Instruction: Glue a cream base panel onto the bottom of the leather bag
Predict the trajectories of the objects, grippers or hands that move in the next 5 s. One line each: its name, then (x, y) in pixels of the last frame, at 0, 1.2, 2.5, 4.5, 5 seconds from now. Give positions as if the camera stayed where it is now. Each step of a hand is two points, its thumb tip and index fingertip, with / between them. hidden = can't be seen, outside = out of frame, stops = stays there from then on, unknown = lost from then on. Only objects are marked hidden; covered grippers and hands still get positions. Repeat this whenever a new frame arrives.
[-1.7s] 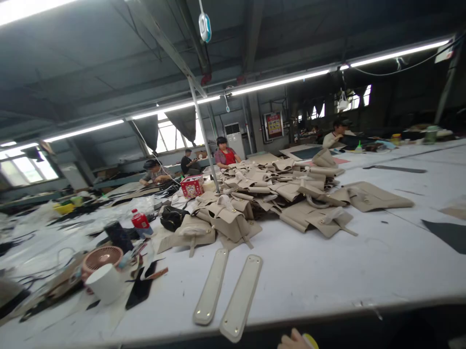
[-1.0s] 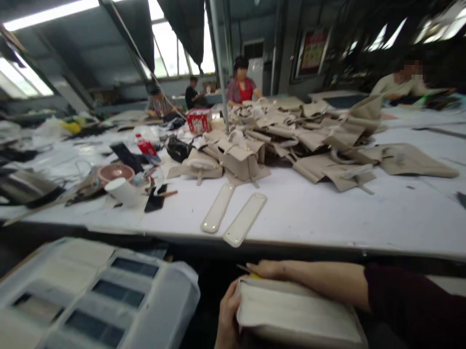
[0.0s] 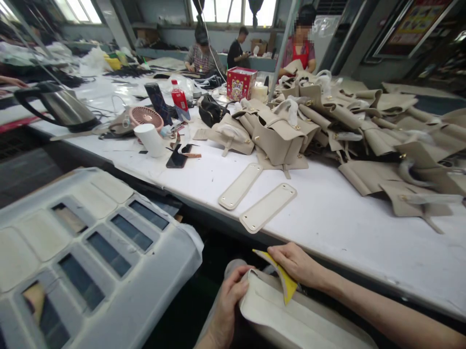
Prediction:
beige leather bag: (302, 318) (294, 311) (300, 322) (308, 320) (308, 320)
yellow scraper with white handle: (282, 273) (261, 267) (279, 292) (249, 344) (246, 331)
right hand: (266, 248)/(276, 269) (235, 268)/(250, 258) (255, 270)/(269, 278) (237, 333)/(216, 323) (243, 314)/(220, 313)

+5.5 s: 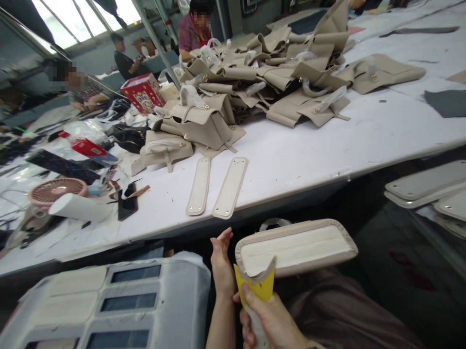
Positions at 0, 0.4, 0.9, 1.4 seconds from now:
beige leather bag: (296, 249) (302, 249) (313, 249) (294, 260)
yellow scraper with white handle: (256, 295) (265, 291) (276, 290) (306, 233)
left hand: (224, 236)/(236, 230) (243, 234)/(259, 237) (259, 229)/(258, 244) (226, 234)/(237, 225)
right hand: (246, 282)/(236, 300) (248, 282)/(245, 305) (262, 280)/(258, 312) (302, 232)/(295, 245)

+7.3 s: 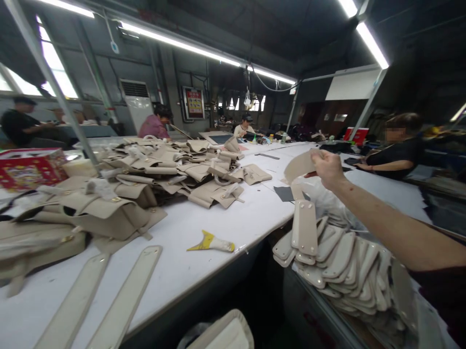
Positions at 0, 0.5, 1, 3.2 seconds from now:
cream base panel with metal studs: (300, 167) (156, 298) outside outside
right hand: (309, 154)/(305, 154) (200, 239)/(197, 244) (235, 334)/outside (230, 316)/(243, 330)

